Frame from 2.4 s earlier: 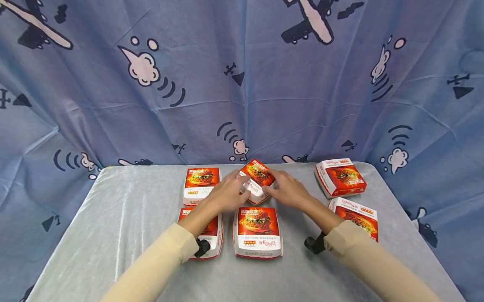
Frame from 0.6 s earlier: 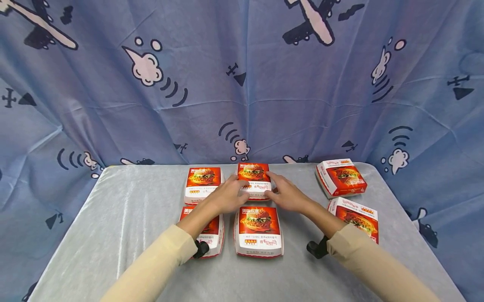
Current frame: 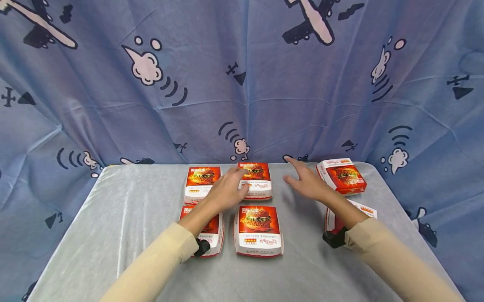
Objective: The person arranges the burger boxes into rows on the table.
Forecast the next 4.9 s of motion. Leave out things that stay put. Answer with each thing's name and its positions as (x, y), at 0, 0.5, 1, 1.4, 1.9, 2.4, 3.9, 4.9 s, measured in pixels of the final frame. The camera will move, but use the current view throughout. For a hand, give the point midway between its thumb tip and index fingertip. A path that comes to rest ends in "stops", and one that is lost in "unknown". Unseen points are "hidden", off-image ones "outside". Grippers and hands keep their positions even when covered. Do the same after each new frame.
red and white burger box: (342, 177) (339, 177) (338, 177) (330, 177) (316, 178) (307, 179) (300, 181) (299, 183)
left hand: (257, 178) (266, 165) (279, 159) (288, 163) (295, 172) (304, 183) (308, 192) (308, 189)
right hand: (294, 167) (341, 161) (357, 166) (346, 168) (331, 170) (320, 172) (314, 176) (312, 177)

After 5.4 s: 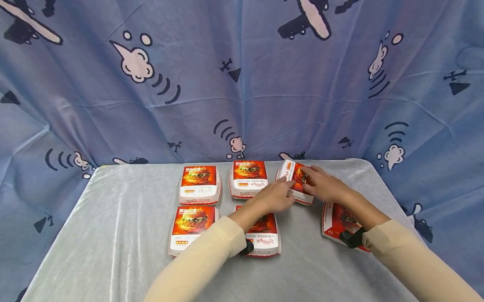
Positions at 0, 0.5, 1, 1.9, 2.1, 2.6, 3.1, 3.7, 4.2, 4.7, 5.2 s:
right hand: (308, 176) (309, 178) (311, 177) (310, 174) (311, 173) (312, 174) (314, 172) (316, 172) (316, 172) (315, 171) (325, 173)

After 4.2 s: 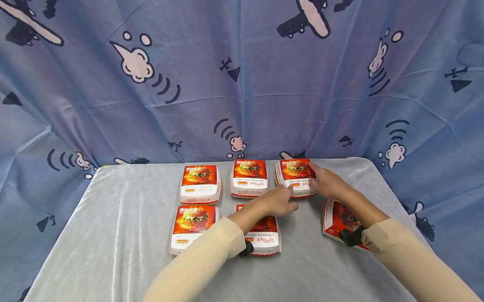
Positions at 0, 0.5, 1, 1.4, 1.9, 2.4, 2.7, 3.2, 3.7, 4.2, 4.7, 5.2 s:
red and white burger box: (349, 221) (349, 221) (349, 221) (349, 221) (348, 221) (342, 223) (337, 225) (326, 225) (324, 225) (322, 224) stops
left hand: (303, 195) (303, 193) (302, 190) (312, 200) (323, 218) (328, 225) (330, 225) (329, 229) (328, 236) (329, 235) (322, 230) (323, 234)
right hand: (316, 171) (316, 170) (326, 171) (347, 186) (353, 200) (346, 204) (341, 206) (329, 207) (330, 206) (330, 208) (326, 208) (337, 211)

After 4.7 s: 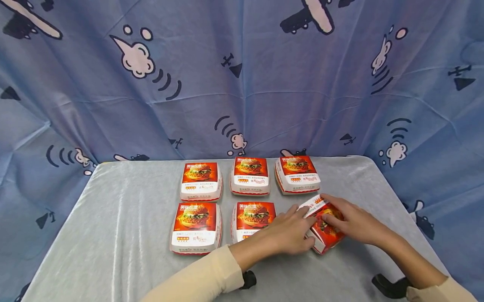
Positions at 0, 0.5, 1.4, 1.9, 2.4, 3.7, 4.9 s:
right hand: (327, 206) (338, 209) (331, 202) (334, 210) (330, 207) (331, 207) (328, 204)

